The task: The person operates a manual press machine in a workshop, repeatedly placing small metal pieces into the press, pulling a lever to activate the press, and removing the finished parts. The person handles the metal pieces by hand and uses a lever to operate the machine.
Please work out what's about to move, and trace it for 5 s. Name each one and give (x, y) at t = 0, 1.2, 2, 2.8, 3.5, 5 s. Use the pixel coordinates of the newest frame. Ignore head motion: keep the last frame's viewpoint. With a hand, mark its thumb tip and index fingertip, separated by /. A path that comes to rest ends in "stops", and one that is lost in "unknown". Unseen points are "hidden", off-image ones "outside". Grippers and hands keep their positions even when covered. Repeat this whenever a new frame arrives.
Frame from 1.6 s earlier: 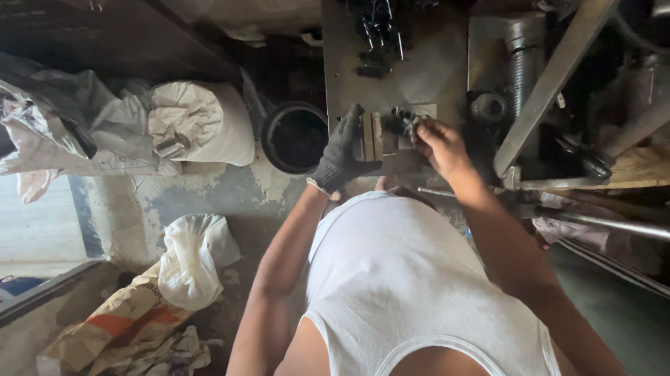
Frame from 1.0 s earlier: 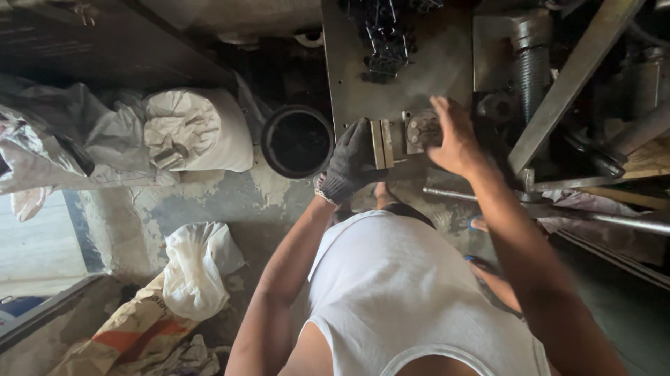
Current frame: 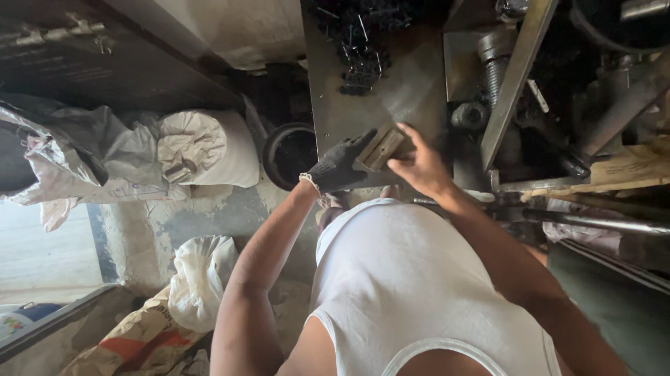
thick metal mold half with pins: (377, 145) (470, 23) (472, 26) (494, 17) stops
flat metal mold plate with cavities: (390, 153) (468, 37) (470, 38) (492, 25) stops
long steel screw handle bar: (544, 215) (544, 215) (544, 215) (560, 207) (450, 206) (505, 201)
left hand: (365, 176)/(371, 126) (452, 51)/(435, 18) (468, 41)/(454, 42) (377, 158)/(377, 143) (368, 169)/(369, 156) (388, 222)/(377, 221)
right hand: (391, 166)/(398, 125) (521, 138)/(528, 132) (518, 137)/(525, 139) (607, 239)/(637, 222) (466, 223)/(454, 214) outside

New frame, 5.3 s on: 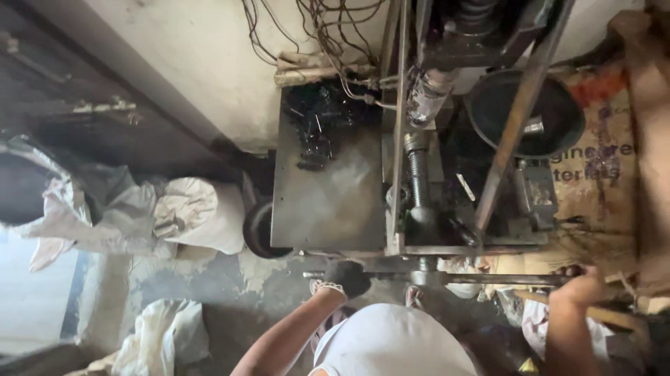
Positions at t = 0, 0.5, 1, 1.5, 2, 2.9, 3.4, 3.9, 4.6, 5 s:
left hand: (367, 282)/(358, 282) (375, 282)/(369, 283) (376, 284)/(371, 280) (376, 285)/(370, 280) (379, 285)/(373, 284) (387, 285)/(376, 284) (389, 284)/(376, 284) (386, 287)/(376, 284) (388, 286)/(379, 286) (382, 283)/(376, 280)
right hand: (588, 259)/(589, 258) (587, 229)/(589, 220) (530, 188)/(530, 180) (538, 176)/(536, 171) (539, 174)/(538, 171) (541, 172)/(540, 166) (540, 172)/(540, 166) (544, 175)/(543, 168) (564, 171)/(556, 163) (542, 188)/(546, 184)

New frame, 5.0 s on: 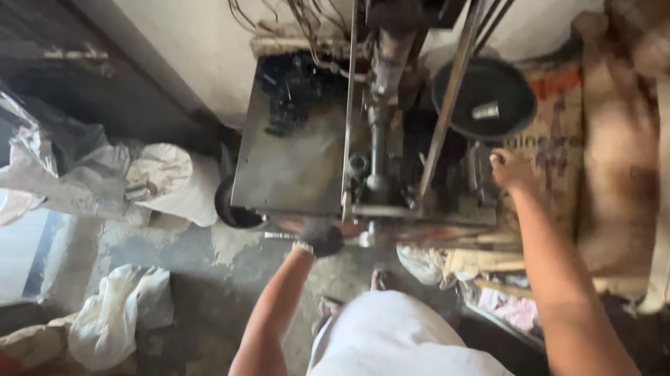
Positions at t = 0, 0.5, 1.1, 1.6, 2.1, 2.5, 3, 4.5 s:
long steel screw handle bar: (389, 240) (393, 238) (406, 238) (415, 242) (418, 243) (425, 260) (334, 233) (437, 266)
left hand: (339, 243)/(334, 241) (336, 240)/(332, 240) (311, 239)/(300, 238) (303, 235)/(299, 235) (303, 241)/(295, 240) (312, 246)/(306, 248) (299, 212)/(306, 207) (349, 121)/(342, 107)
right hand: (492, 160)/(497, 158) (485, 200)/(493, 176) (518, 196)/(512, 186) (538, 201)/(522, 205) (571, 222)/(552, 226) (589, 242)/(567, 252) (318, 228)/(315, 223) (355, 168)/(358, 161)

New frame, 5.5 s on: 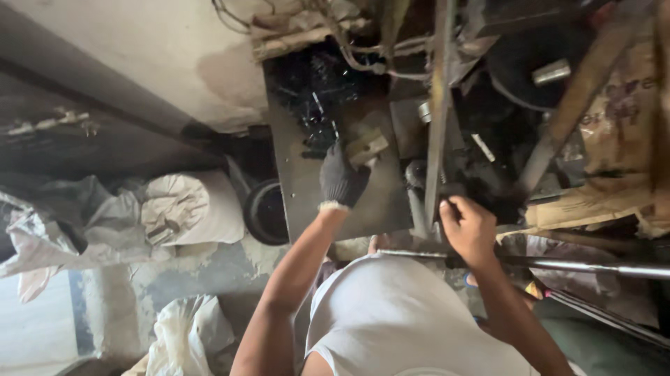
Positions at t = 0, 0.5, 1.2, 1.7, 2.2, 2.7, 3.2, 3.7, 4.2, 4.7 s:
thick metal mold half with pins: (365, 144) (347, 197) (368, 194) (362, 201) (320, 212) (317, 213) (316, 213) (314, 213) (310, 214) (337, 215)
flat metal mold plate with cavities: (371, 153) (358, 196) (378, 200) (367, 200) (367, 200) (367, 200) (367, 200) (361, 201) (336, 215) (348, 217)
left hand: (364, 165)/(345, 140) (354, 214)/(329, 176) (383, 221)/(380, 173) (372, 224)/(368, 181) (329, 234)/(306, 190) (324, 237)/(303, 189) (332, 234)/(300, 188) (330, 235)/(310, 201) (317, 237)/(307, 188) (346, 230)/(329, 200)
right hand: (443, 202)/(449, 200) (449, 202)/(452, 202) (450, 200)/(454, 200) (451, 202)/(455, 198) (366, 210)/(365, 206) (350, 201)/(348, 197) (358, 154)/(362, 141) (377, 220)/(358, 188) (337, 237)/(327, 198) (400, 231)/(401, 209)

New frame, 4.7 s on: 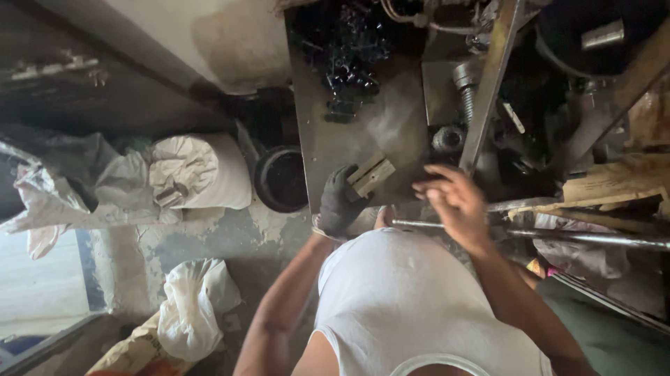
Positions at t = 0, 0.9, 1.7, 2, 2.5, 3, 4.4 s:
thick metal mold half with pins: (368, 173) (433, 58) (445, 61) (451, 51) stops
flat metal mold plate with cavities: (376, 180) (433, 70) (443, 71) (449, 60) stops
long steel screw handle bar: (534, 233) (534, 233) (534, 233) (534, 233) (540, 223) (527, 216) (494, 217)
left hand: (372, 193)/(356, 162) (422, 84)/(404, 62) (444, 69)/(432, 67) (434, 73)/(429, 66) (351, 182)/(353, 168) (344, 187)/(345, 175) (396, 236)/(382, 233)
right hand: (433, 192)/(434, 170) (488, 160)/(496, 154) (487, 165)/(493, 165) (499, 156)/(503, 152) (568, 251)/(586, 234) (435, 229)/(433, 223) (603, 257)/(598, 252)

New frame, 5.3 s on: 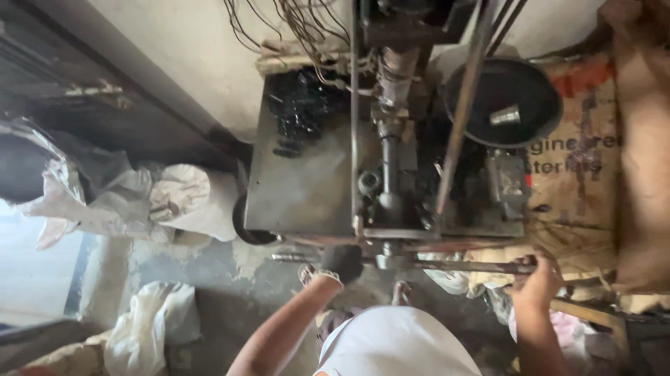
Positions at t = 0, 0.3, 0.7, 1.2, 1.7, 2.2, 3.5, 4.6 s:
left hand: (359, 261)/(355, 260) (354, 264)/(354, 262) (356, 266)/(356, 263) (356, 267)/(358, 265) (361, 268)/(369, 265) (361, 268)/(371, 264) (372, 266)/(362, 266) (370, 268)/(365, 264)
right hand: (542, 253)/(543, 252) (571, 230)/(574, 226) (504, 193)/(504, 176) (506, 165)/(511, 154) (509, 163)/(513, 155) (509, 161)/(512, 155) (515, 161)/(516, 155) (520, 163)/(522, 159)

